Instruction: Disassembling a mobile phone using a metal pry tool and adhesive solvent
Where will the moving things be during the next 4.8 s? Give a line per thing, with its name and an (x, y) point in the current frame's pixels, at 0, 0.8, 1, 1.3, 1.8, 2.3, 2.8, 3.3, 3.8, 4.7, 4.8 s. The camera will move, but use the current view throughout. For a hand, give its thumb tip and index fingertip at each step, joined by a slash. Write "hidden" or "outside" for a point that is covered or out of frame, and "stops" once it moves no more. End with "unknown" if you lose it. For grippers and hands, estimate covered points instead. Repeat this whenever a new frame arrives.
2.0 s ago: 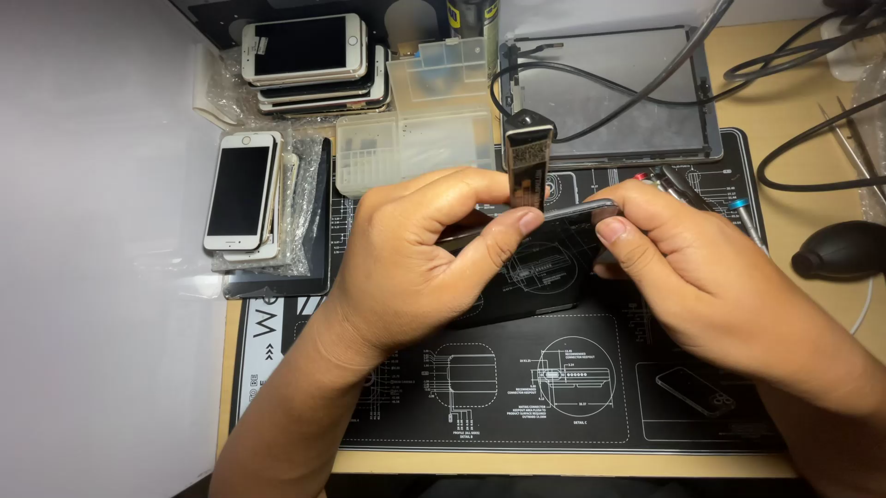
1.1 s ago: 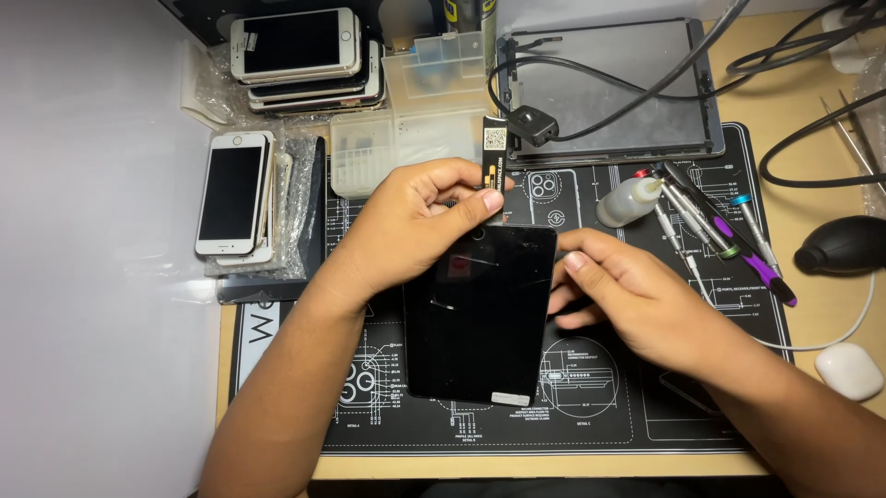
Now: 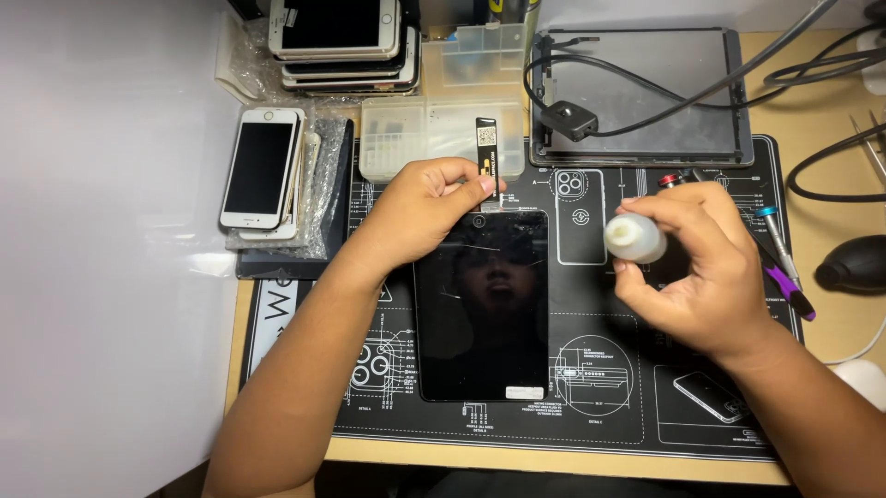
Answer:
translucent solvent squeeze bottle: (635, 238) (588, 197) (589, 197) (592, 211) (581, 212) (582, 211) (583, 205) (587, 209) (593, 193) (591, 185) (591, 185)
right hand: (624, 258)/(632, 208) (581, 213)/(594, 168) (572, 213)/(596, 167) (575, 228)/(600, 188) (567, 227)/(587, 192) (567, 223)/(588, 191) (575, 225)/(608, 187) (578, 225)/(605, 180) (590, 205)/(601, 168) (582, 232)/(583, 228) (578, 247)/(550, 244)

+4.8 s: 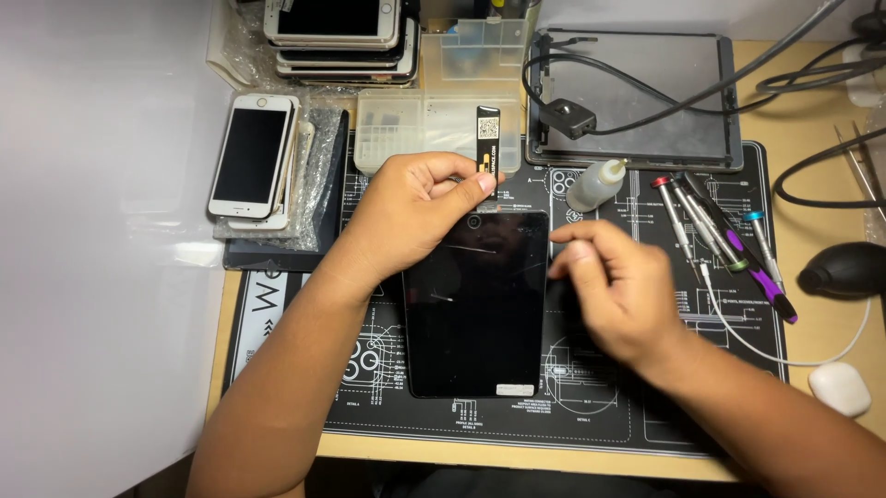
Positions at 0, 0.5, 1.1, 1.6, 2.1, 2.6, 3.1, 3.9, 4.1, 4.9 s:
black tablet: (475, 304) (498, 280) (527, 257) (552, 263) (561, 269) (570, 271) stops
flat metal pry tool with black label: (487, 152) (485, 128) (552, 122) (601, 182) (607, 197) (609, 212) (601, 209) (591, 219) (591, 220) (582, 214)
left hand: (482, 178)/(493, 180) (492, 162)/(496, 164) (544, 171)/(540, 164) (577, 222)/(583, 207) (584, 224)/(607, 194) (575, 230)/(600, 201) (577, 224)/(589, 208) (560, 229)/(580, 218) (563, 233)/(578, 223) (567, 240)/(572, 227)
right hand: (574, 244)/(546, 240) (569, 243)/(545, 226) (602, 231)/(604, 176) (608, 240)/(611, 226) (606, 234)/(604, 221) (613, 243)/(608, 227) (623, 240)/(608, 232) (633, 248)/(612, 237) (631, 246)/(616, 238) (593, 263)/(617, 239)

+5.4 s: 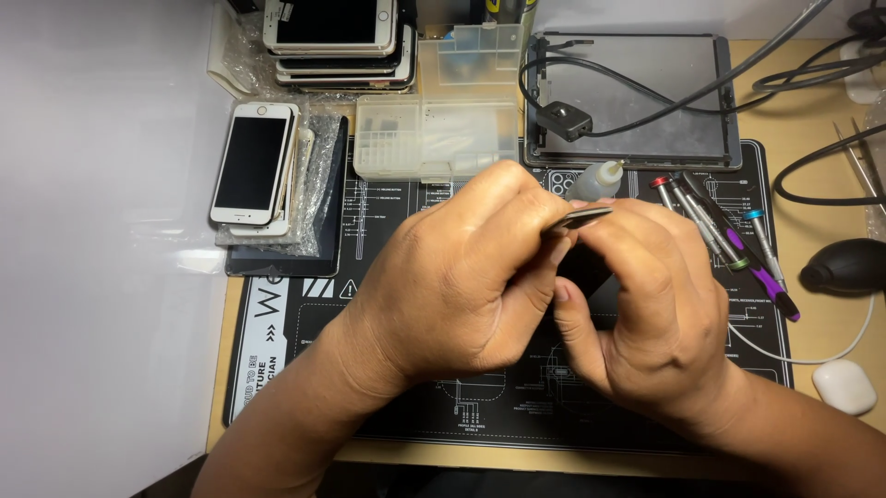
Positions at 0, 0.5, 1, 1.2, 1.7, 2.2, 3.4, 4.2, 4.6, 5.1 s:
black tablet: (573, 270) (567, 298) (569, 305) (571, 302) (566, 295) (565, 299) (553, 296) (527, 301) (515, 296) (521, 249)
flat metal pry tool with black label: (577, 220) (580, 253) (574, 269) (572, 264) (562, 256) (550, 262) (521, 240) (507, 288) (496, 291) (506, 206)
left hand: (558, 247)/(579, 213) (562, 268)/(579, 249) (557, 279)/(580, 267) (562, 278)/(573, 261) (547, 266)/(570, 251) (545, 274)/(559, 255) (526, 270)/(551, 218) (517, 297)/(522, 258) (508, 289)/(519, 252) (522, 211)/(526, 197)
right hand: (567, 280)/(592, 224) (520, 309)/(580, 240) (517, 309)/(585, 243) (517, 311)/(584, 245) (519, 313)/(586, 238) (519, 313)/(586, 248) (507, 323)/(583, 243) (450, 338)/(529, 244) (497, 278)/(532, 250) (518, 220)/(545, 203)

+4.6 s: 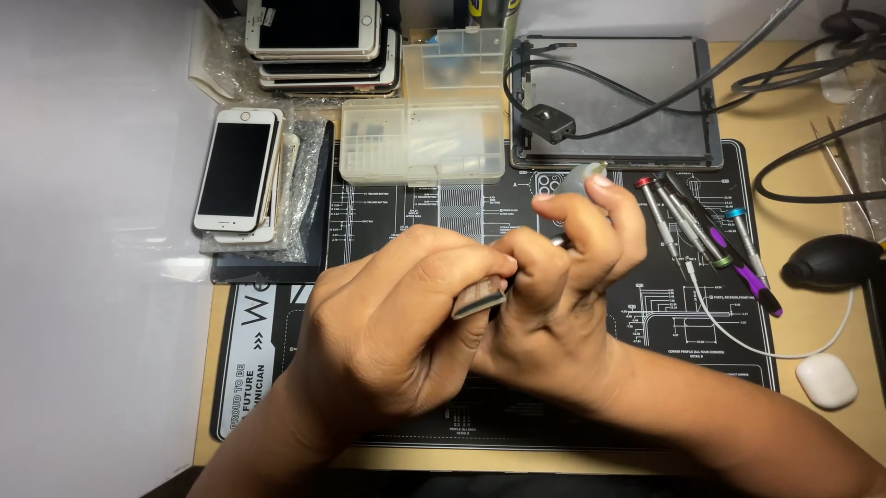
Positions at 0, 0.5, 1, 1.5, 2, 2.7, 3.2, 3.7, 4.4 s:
black tablet: (501, 302) (507, 254) (505, 254) (500, 253) (501, 245) (498, 253) (501, 251) stops
flat metal pry tool with black label: (479, 299) (488, 213) (514, 225) (499, 225) (471, 220) (456, 220) (485, 221) (499, 219) (502, 222)
left hand: (489, 297)/(502, 259) (504, 218)/(508, 204) (504, 214)/(487, 230) (468, 212)/(492, 208) (475, 223)/(486, 210) (471, 233)/(475, 219) (491, 226)/(496, 207) (500, 218)/(505, 209) (507, 221)/(507, 207)
right hand: (483, 284)/(517, 255) (503, 225)/(528, 208) (501, 223)/(532, 198) (473, 227)/(527, 200) (465, 233)/(529, 197) (445, 245)/(532, 200) (455, 239)/(531, 198) (475, 239)/(530, 202) (492, 234)/(530, 201)

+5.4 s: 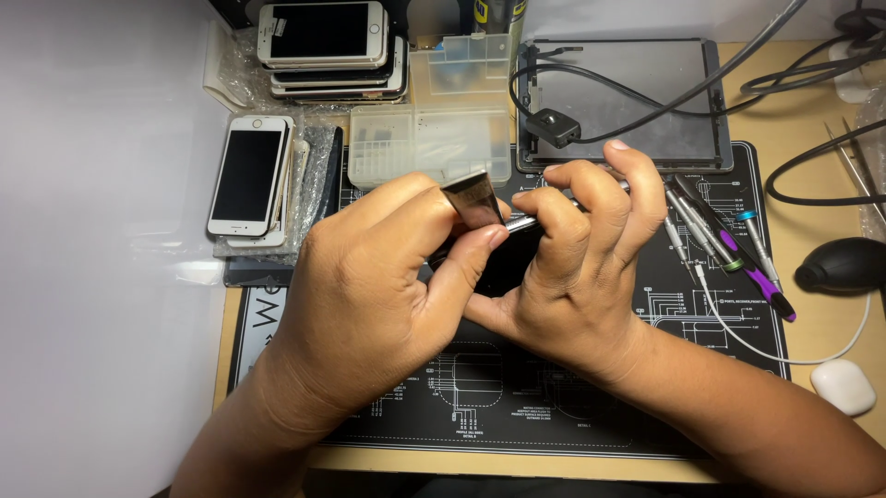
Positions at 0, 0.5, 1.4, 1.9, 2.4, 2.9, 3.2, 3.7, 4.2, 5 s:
black tablet: (511, 257) (511, 261) (517, 259) (518, 260) (523, 256) (528, 247) (521, 252) (519, 254) (518, 256) (527, 248)
flat metal pry tool with black label: (473, 199) (501, 237) (521, 223) (540, 226) (556, 214) (554, 183) (527, 174) (519, 174) (513, 162) (534, 185)
left hand: (488, 225)/(468, 243) (505, 233)/(506, 221) (509, 217)/(523, 205) (510, 214)/(526, 200) (524, 211)/(532, 197) (524, 205)/(533, 187) (516, 200)/(534, 143) (516, 207)/(516, 199) (515, 206)/(510, 199) (522, 205)/(523, 194)
right hand: (456, 251)/(533, 202) (466, 255)/(535, 207) (503, 239)/(538, 196) (520, 230)/(523, 212) (524, 235)/(536, 204) (517, 225)/(546, 195) (488, 241)/(539, 194) (492, 235)/(541, 198) (491, 243)/(543, 196) (512, 221)/(555, 219)

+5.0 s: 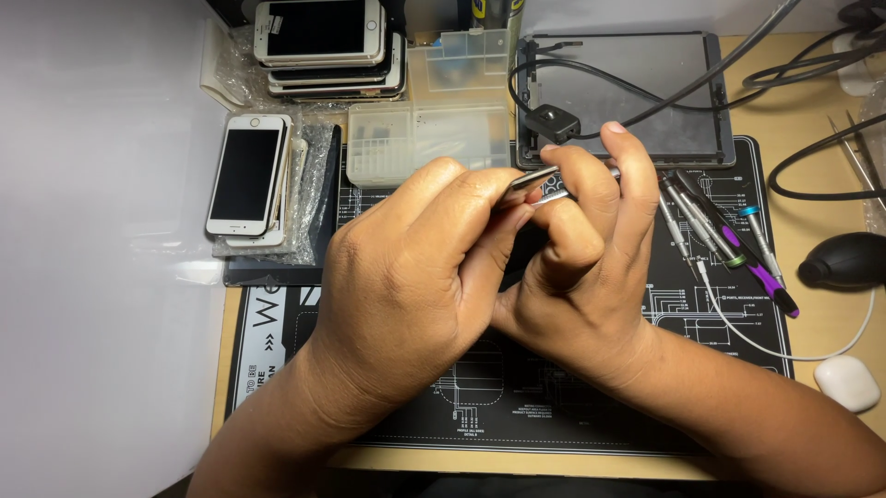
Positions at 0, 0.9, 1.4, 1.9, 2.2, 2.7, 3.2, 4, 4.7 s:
black tablet: (525, 246) (516, 254) (517, 251) (517, 251) (516, 253) (514, 253) (512, 258) stops
flat metal pry tool with black label: (530, 181) (524, 229) (520, 228) (513, 228) (511, 235) (507, 230) (505, 236) (491, 243) (485, 244)
left hand: (519, 202)/(520, 191) (512, 233)/(521, 213) (515, 232)/(520, 224) (512, 232)/(513, 225) (510, 238)/(506, 237) (510, 239)/(506, 233) (507, 242)/(508, 235) (497, 247)/(496, 237) (482, 253)/(490, 239)
right hand: (510, 219)/(552, 217) (528, 215)/(535, 212) (526, 216)/(539, 212) (531, 218)/(536, 211) (531, 222)/(535, 216) (524, 225)/(535, 212) (515, 230)/(537, 211) (506, 238)/(535, 211) (488, 244)/(540, 205)

